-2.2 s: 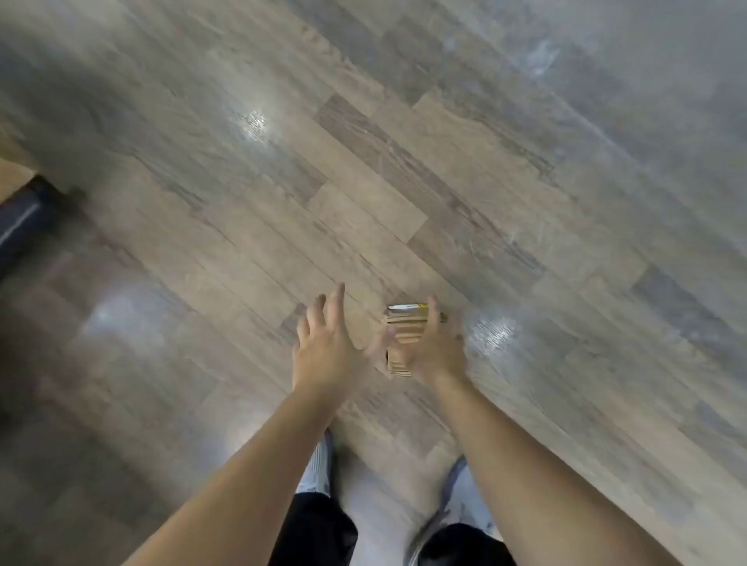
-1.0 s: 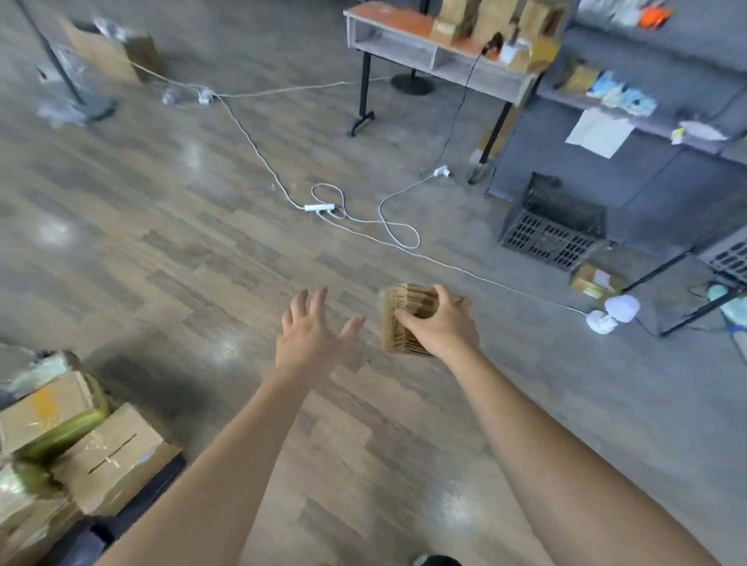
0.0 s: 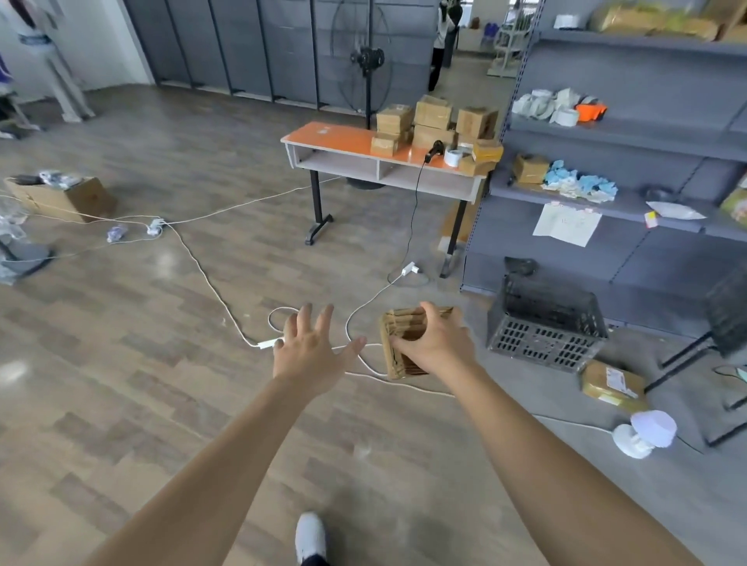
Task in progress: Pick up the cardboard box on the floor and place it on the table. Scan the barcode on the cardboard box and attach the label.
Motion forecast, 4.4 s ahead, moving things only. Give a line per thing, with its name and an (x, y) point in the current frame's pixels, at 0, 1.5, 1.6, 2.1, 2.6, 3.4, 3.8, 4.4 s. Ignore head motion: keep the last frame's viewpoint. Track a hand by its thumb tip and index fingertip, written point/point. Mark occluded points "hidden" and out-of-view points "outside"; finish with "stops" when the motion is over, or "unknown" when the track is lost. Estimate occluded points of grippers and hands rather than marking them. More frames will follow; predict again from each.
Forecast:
small cardboard box with white shipping label: (413, 341) (387, 131) (388, 125) (403, 116) (419, 119) (417, 125) (416, 130) (417, 134)
left hand: (360, 336)/(327, 301) (364, 126)/(354, 123) (368, 121)/(358, 118) (387, 122)/(385, 114) (407, 126)/(408, 128) (417, 122)/(412, 127) (411, 132)/(408, 133) (415, 140)/(413, 137)
right hand: (387, 337)/(418, 305) (377, 129)/(396, 122) (379, 123)/(398, 116) (396, 112)/(415, 111) (418, 112)/(430, 120) (428, 125)/(424, 129) (425, 130)/(428, 136) (420, 144)/(423, 143)

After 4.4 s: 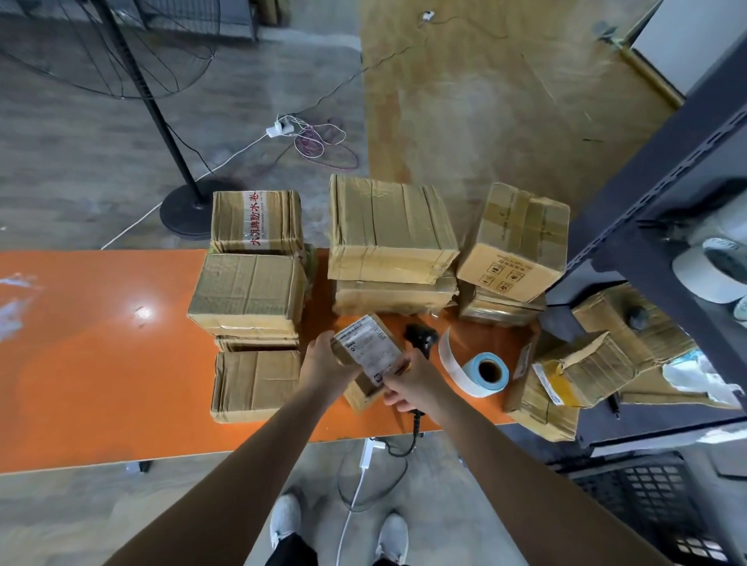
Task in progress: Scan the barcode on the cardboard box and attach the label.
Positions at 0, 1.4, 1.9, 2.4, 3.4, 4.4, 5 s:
small cardboard box with white shipping label: (369, 359) (366, 374) (354, 363) (380, 349) (410, 383) stops
black handheld barcode scanner: (420, 348) (405, 337) (406, 337) (434, 361) (438, 380) stops
blue-backed label roll: (486, 373) (486, 373) (486, 373) (486, 373) (482, 365) (421, 328) (431, 329)
left hand: (360, 366)/(344, 339) (360, 369)/(346, 343) (359, 367)/(347, 340) (387, 387)/(369, 339) (452, 370)/(450, 342) (420, 315)/(410, 321) (422, 317)/(420, 323)
right hand: (384, 379)/(391, 368) (391, 334)/(399, 345) (396, 335)/(403, 347) (424, 363)/(431, 358) (481, 377)/(473, 359) (440, 316)/(442, 321) (444, 308)/(440, 310)

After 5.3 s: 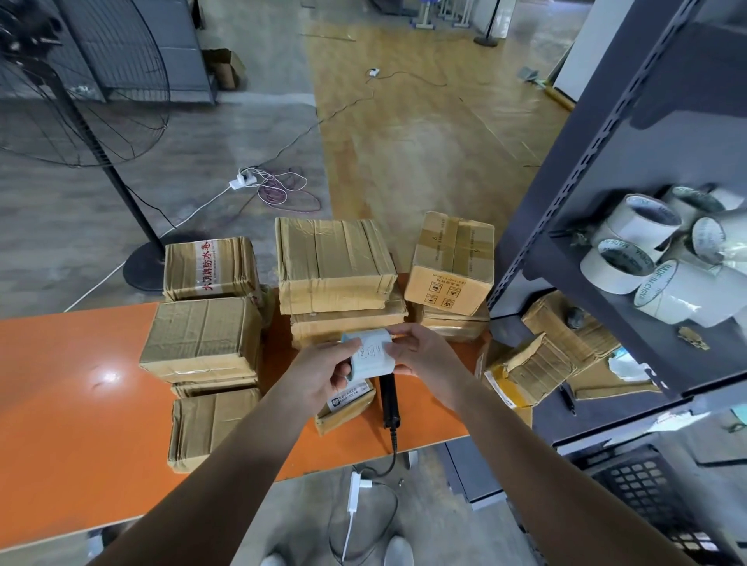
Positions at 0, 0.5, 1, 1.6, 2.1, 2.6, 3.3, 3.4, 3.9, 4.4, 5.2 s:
small cardboard box with white shipping label: (345, 404) (345, 404) (345, 404) (345, 404) (345, 404) (345, 404) (345, 404) (345, 404) (320, 377) (318, 375) (342, 382)
blue-backed label roll: (369, 352) (371, 351) (373, 347) (383, 349) (402, 352) (418, 386) (426, 377) stops
white adhesive label: hidden hidden (372, 361) (380, 363) (400, 368) (394, 378) (345, 378) (341, 378) (336, 391) stops
left hand: (363, 343)/(361, 349) (356, 343)/(358, 347) (354, 339)/(353, 351) (365, 348)/(372, 347) (375, 352)/(383, 347) (373, 373)/(382, 363) (325, 380)/(334, 366) (324, 381)/(327, 368) (314, 391)/(303, 384) (319, 396)/(295, 394) (336, 406)/(310, 390)
right hand: (383, 348)/(384, 335) (387, 343)/(384, 333) (387, 349)/(391, 351) (401, 335)/(397, 341) (409, 354)/(422, 345) (416, 378)/(420, 373) (358, 367)/(357, 370) (352, 365)/(354, 370) (343, 375)/(353, 383) (340, 379)/(352, 366) (344, 372)/(357, 363)

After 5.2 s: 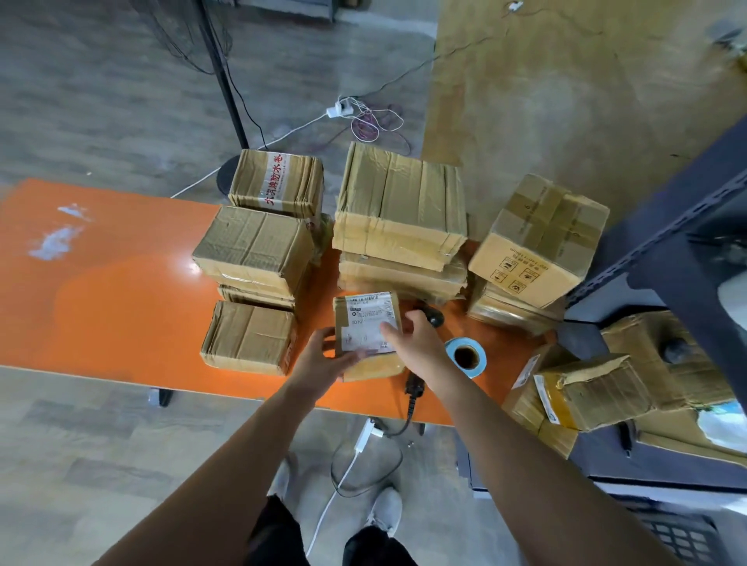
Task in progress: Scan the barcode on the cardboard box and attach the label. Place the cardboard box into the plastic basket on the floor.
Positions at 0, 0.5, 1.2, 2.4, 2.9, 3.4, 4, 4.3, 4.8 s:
small cardboard box with white shipping label: (369, 334) (402, 365) outside outside outside (599, 565) (552, 538) (573, 560) (573, 560)
white adhesive label: (363, 337) (393, 368) outside outside outside outside (562, 553) outside outside
left hand: (362, 355)/(341, 331) (386, 388)/(374, 333) outside outside outside outside/(588, 547) outside/(561, 532) outside/(600, 561) outside
right hand: (379, 324)/(395, 320) (432, 341)/(451, 338) outside outside outside (607, 557)/(606, 551) (561, 534)/(563, 528) (601, 555)/(601, 541) outside

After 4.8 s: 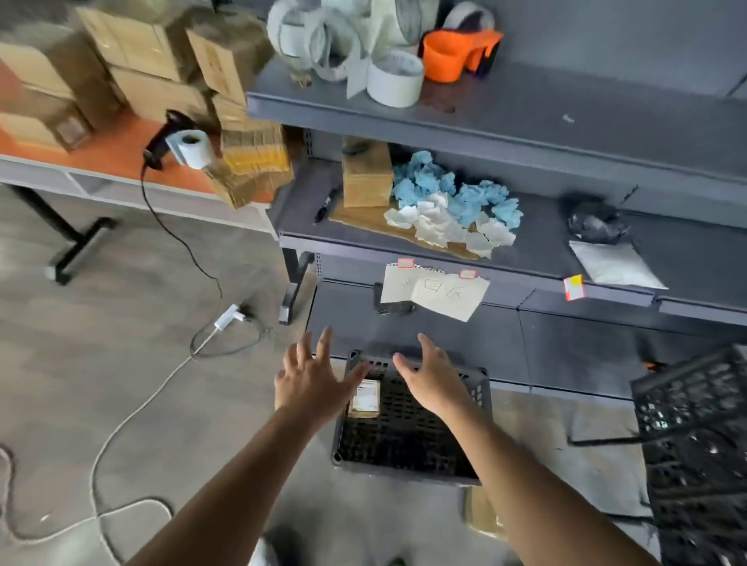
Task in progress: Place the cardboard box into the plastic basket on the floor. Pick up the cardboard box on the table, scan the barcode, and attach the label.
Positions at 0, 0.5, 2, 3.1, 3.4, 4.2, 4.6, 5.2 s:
small cardboard box with 247 label: (44, 121) (44, 121) (44, 121) (87, 95) (93, 83) (97, 78) (113, 122) (112, 118)
left hand: (368, 360)/(327, 320) (38, 344)/outside outside (58, 106)/(68, 79) (62, 90)/(72, 65) (59, 58)/(81, 93) (94, 119)/(107, 118) (90, 125)/(98, 108)
right hand: (394, 352)/(420, 331) (114, 330)/(176, 275) (5, 91)/(51, 82) (83, 69)/(126, 84) (97, 56)/(123, 75) (91, 56)/(126, 71) (119, 104)/(135, 111) (154, 130)/(167, 136)

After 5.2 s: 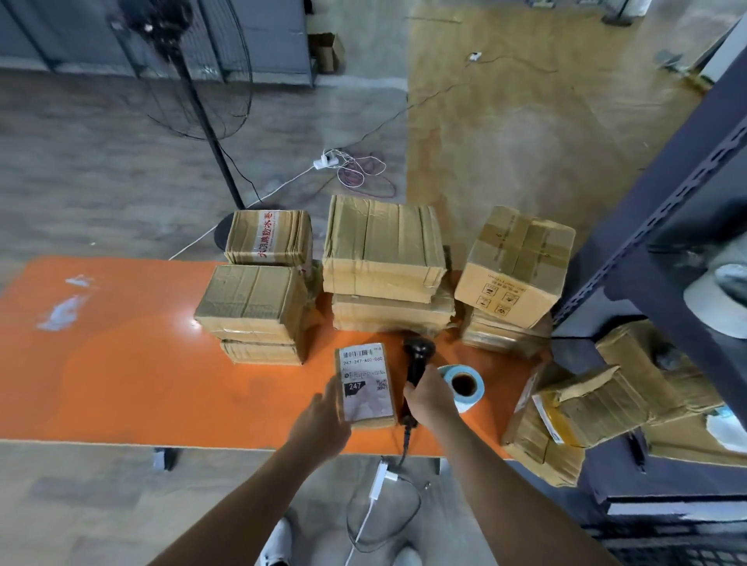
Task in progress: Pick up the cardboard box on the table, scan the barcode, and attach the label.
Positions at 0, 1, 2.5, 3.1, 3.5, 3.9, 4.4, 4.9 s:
black handheld barcode scanner: (414, 373) (379, 376) (409, 391) stops
blue-backed label roll: (462, 387) (462, 387) (462, 387) (459, 383) (463, 376) (441, 384) (418, 348) (400, 334)
small cardboard box with 247 label: (365, 384) (361, 387) (362, 369) stops
left hand: (352, 410)/(342, 371) (339, 418)/(345, 377) (401, 396)/(394, 358) (403, 396)/(398, 361) (400, 398)/(397, 364) (407, 390)/(403, 361) (414, 353)/(401, 328) (393, 346)/(386, 298)
right hand: (409, 380)/(419, 379) (371, 364)/(374, 379) (425, 375)/(430, 367) (450, 376)/(449, 362) (434, 370)/(437, 372) (448, 350)/(443, 379) (422, 358)/(431, 318) (417, 325)/(417, 314)

